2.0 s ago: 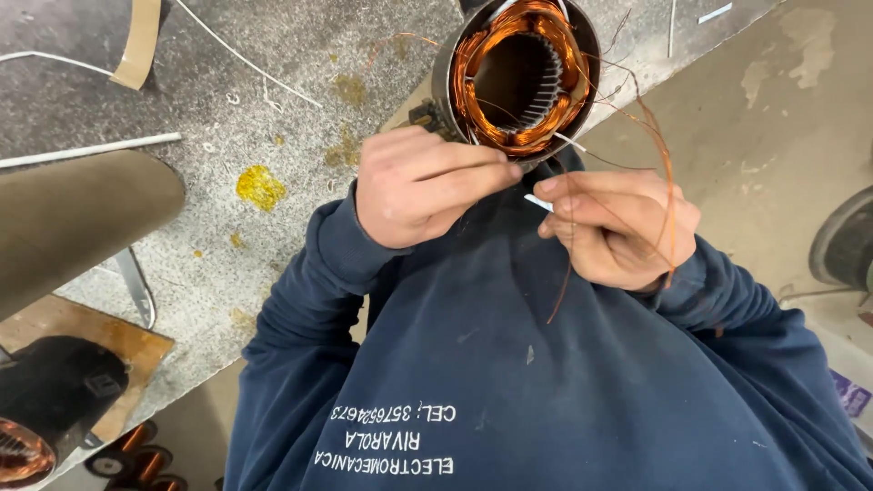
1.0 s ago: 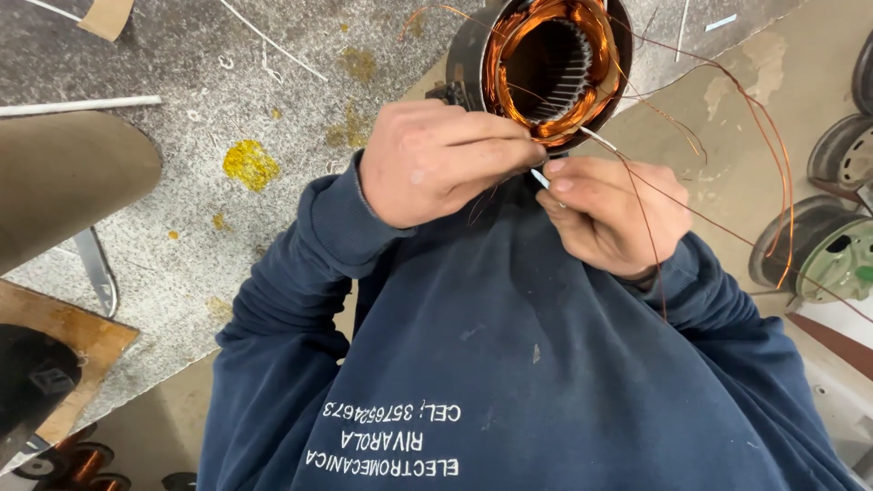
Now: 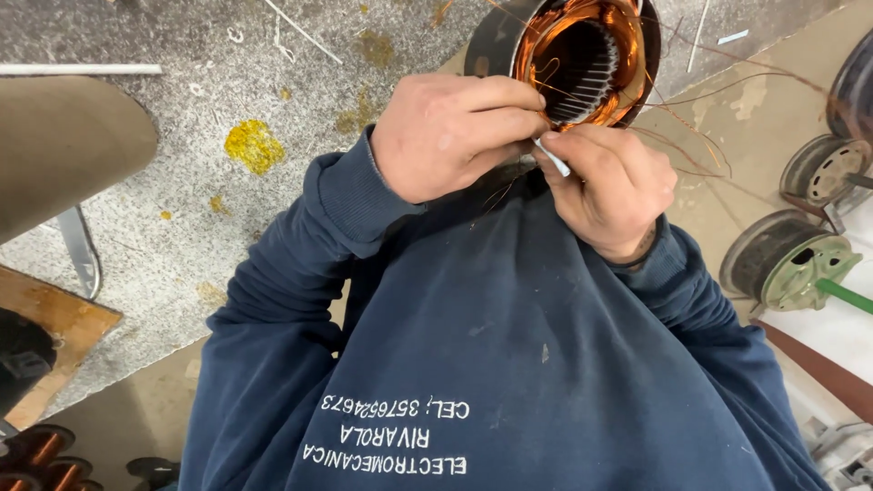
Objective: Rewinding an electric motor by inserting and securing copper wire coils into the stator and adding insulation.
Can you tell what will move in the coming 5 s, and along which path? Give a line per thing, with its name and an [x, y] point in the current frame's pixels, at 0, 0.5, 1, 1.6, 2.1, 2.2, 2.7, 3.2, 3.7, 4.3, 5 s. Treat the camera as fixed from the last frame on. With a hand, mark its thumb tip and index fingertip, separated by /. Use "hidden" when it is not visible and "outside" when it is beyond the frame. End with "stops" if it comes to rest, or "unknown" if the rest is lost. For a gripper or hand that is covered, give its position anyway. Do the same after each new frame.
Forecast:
short white insulation sleeve: [552, 157] [547, 142] [547, 142] [548, 142] hidden hidden hidden hidden [571, 142] [562, 137] [552, 132]
left hand: [527, 148]/[538, 123] [521, 137]/[531, 116] [546, 155]/[562, 130] [532, 135]/[545, 122] [546, 149]/[560, 134] [545, 149]/[564, 136] [550, 137]/[568, 122] [568, 159]/[580, 134] [562, 152]/[579, 131] [615, 131]/[626, 115] [569, 177]/[582, 159]
right hand: [538, 141]/[555, 135] [535, 138]/[547, 125] [545, 147]/[552, 113] [559, 163]/[586, 155] [620, 166]/[648, 154] [608, 158]/[637, 146] [563, 148]/[586, 125] [570, 153]/[597, 136] [581, 153]/[598, 146] [594, 187]/[588, 168] [599, 164]/[619, 134]

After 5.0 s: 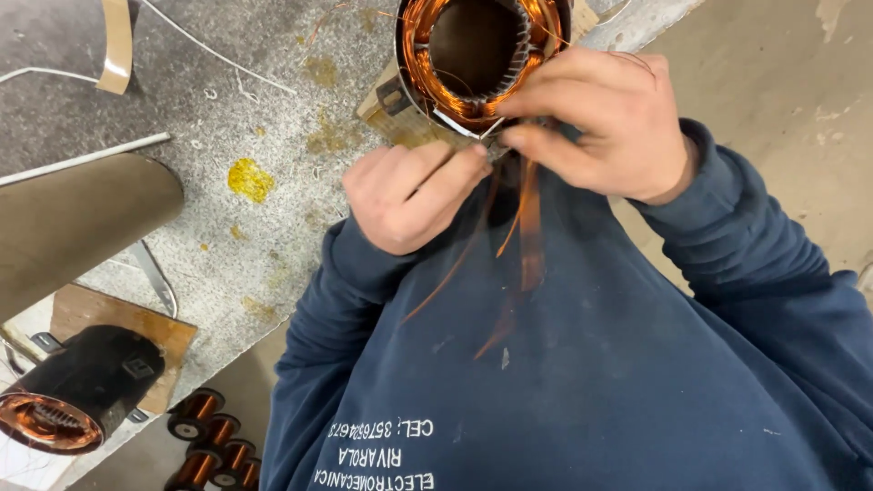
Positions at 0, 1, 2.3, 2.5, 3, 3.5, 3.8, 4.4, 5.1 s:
left hand: [482, 167]/[473, 149] [474, 159]/[454, 131] [498, 175]/[482, 161] [472, 139]/[456, 128] [487, 179]/[452, 149] [485, 154]/[464, 145] [482, 130]/[489, 111] [493, 165]/[478, 161] [513, 186]/[484, 163]
right hand: [506, 148]/[512, 113] [513, 159]/[521, 130] [493, 133]/[497, 112] [493, 162]/[504, 145] [514, 155]/[520, 126] [510, 155]/[517, 136] [486, 178]/[490, 162] [498, 142]/[507, 120] [499, 143]/[492, 112]

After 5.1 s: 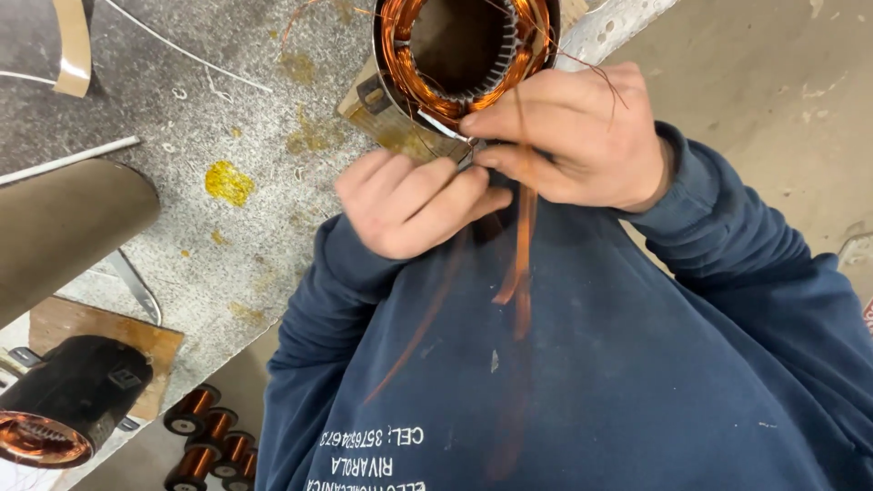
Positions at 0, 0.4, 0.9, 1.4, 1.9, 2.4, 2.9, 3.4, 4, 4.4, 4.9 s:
left hand: [501, 193]/[470, 172] [483, 175]/[455, 166] [484, 205]/[441, 170] [480, 166]/[453, 162] [500, 212]/[453, 172] [479, 155]/[452, 148] [501, 196]/[467, 176] [485, 152]/[474, 137] [489, 176]/[468, 172] [482, 181]/[452, 150] [495, 179]/[478, 177]
right hand: [486, 149]/[478, 118] [493, 162]/[500, 141] [505, 165]/[512, 134] [495, 162]/[499, 152] [500, 163]/[501, 136] [492, 171]/[493, 166] [483, 151]/[479, 126] [486, 184]/[490, 172] [493, 151]/[486, 136] [506, 200]/[508, 170] [485, 149]/[482, 141]

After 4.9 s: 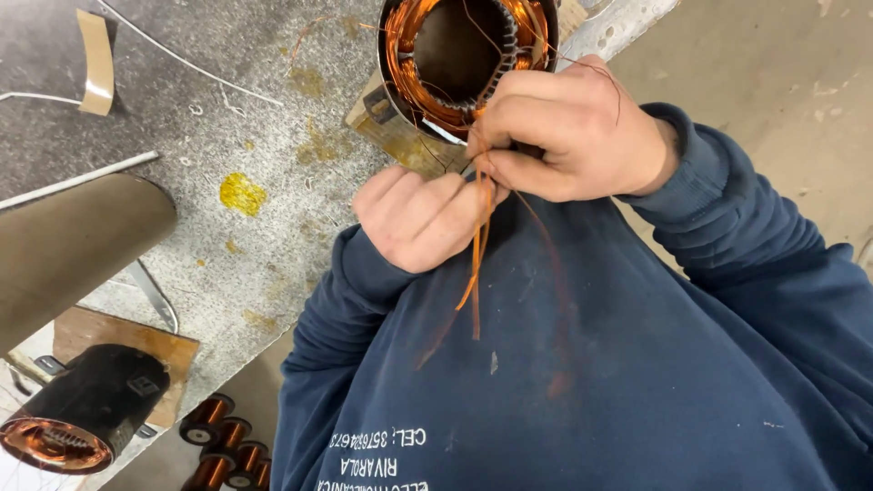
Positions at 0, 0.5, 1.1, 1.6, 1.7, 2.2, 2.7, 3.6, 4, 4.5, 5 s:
left hand: [498, 182]/[480, 181] [457, 181]/[444, 143] [434, 158]/[451, 141] [436, 151]/[455, 132] [438, 152]/[456, 132] [436, 153]/[454, 137] [434, 160]/[452, 143] stops
right hand: [488, 154]/[484, 146] [525, 188]/[530, 188] [461, 169]/[459, 168] [493, 174]/[497, 191] [503, 180]/[500, 204] [499, 179]/[495, 180] [491, 203]/[488, 205] [522, 192]/[530, 180] [500, 186]/[489, 191] [508, 235]/[510, 243] [511, 178]/[499, 175]

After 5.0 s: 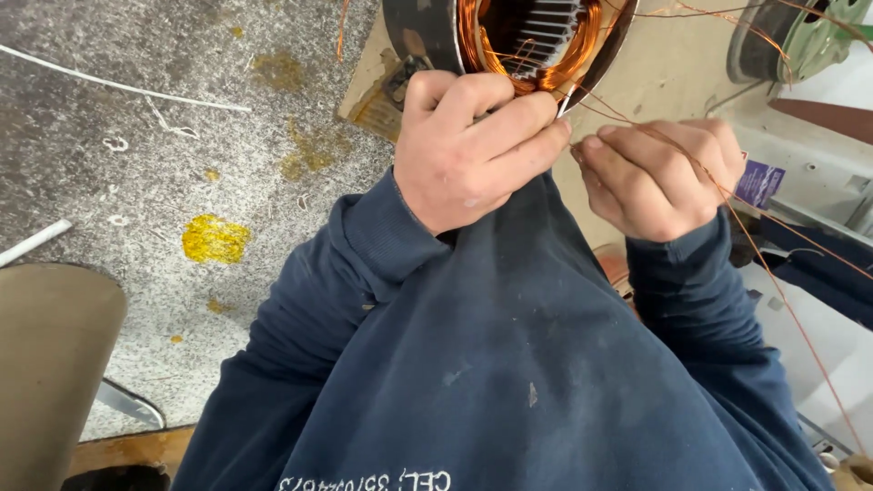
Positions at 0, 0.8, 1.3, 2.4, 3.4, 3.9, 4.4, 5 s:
left hand: [528, 138]/[559, 122] [529, 135]/[561, 116] [532, 139]/[567, 116] [526, 137]/[554, 116] [530, 137]/[558, 114] [529, 139]/[560, 113] [530, 146]/[565, 131] [574, 157]/[613, 141]
right hand: [587, 141]/[592, 143] [565, 134]/[579, 133] [604, 147]/[617, 135] [565, 130]/[587, 132] [602, 143]/[580, 150] [575, 148]/[573, 157] [572, 167]/[595, 153] [614, 168]/[632, 162]

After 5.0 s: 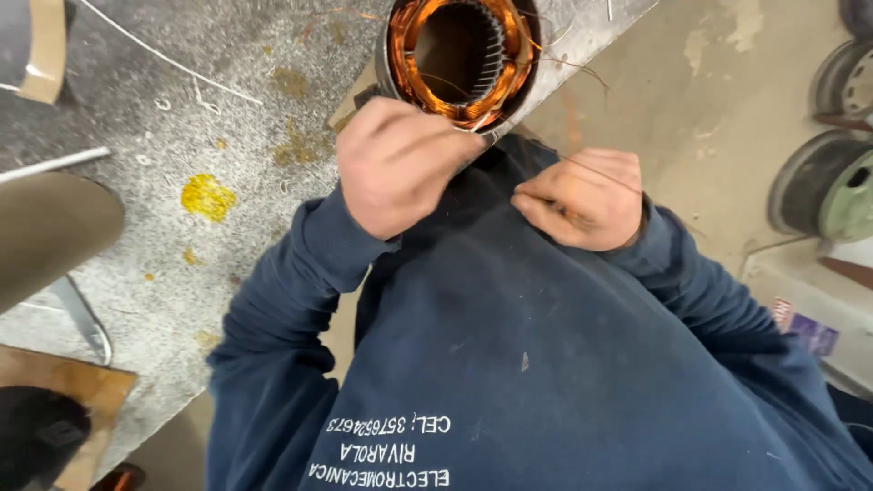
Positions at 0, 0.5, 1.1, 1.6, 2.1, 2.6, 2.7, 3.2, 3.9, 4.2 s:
motor stator with copper windings: [458, 57] [458, 57] [451, 48] [449, 28] [465, 33] stops
short white insulation sleeve: hidden [441, 124] [445, 131] [516, 46] [532, 50] stops
left hand: [462, 162]/[481, 145] [356, 115]/[344, 93] [380, 115]/[374, 95] [492, 119]/[483, 123] [476, 155]/[467, 158] [569, 70]/[554, 48] [568, 73]/[564, 52] [573, 78]/[553, 46] [484, 151]/[470, 153] [485, 158]/[472, 168]
right hand: [517, 196]/[527, 190] [559, 60]/[561, 35] [528, 4]/outside outside outside [611, 68]/[613, 13] [633, 91]/[630, 34] outside [594, 35]/outside [581, 53]/[581, 42]

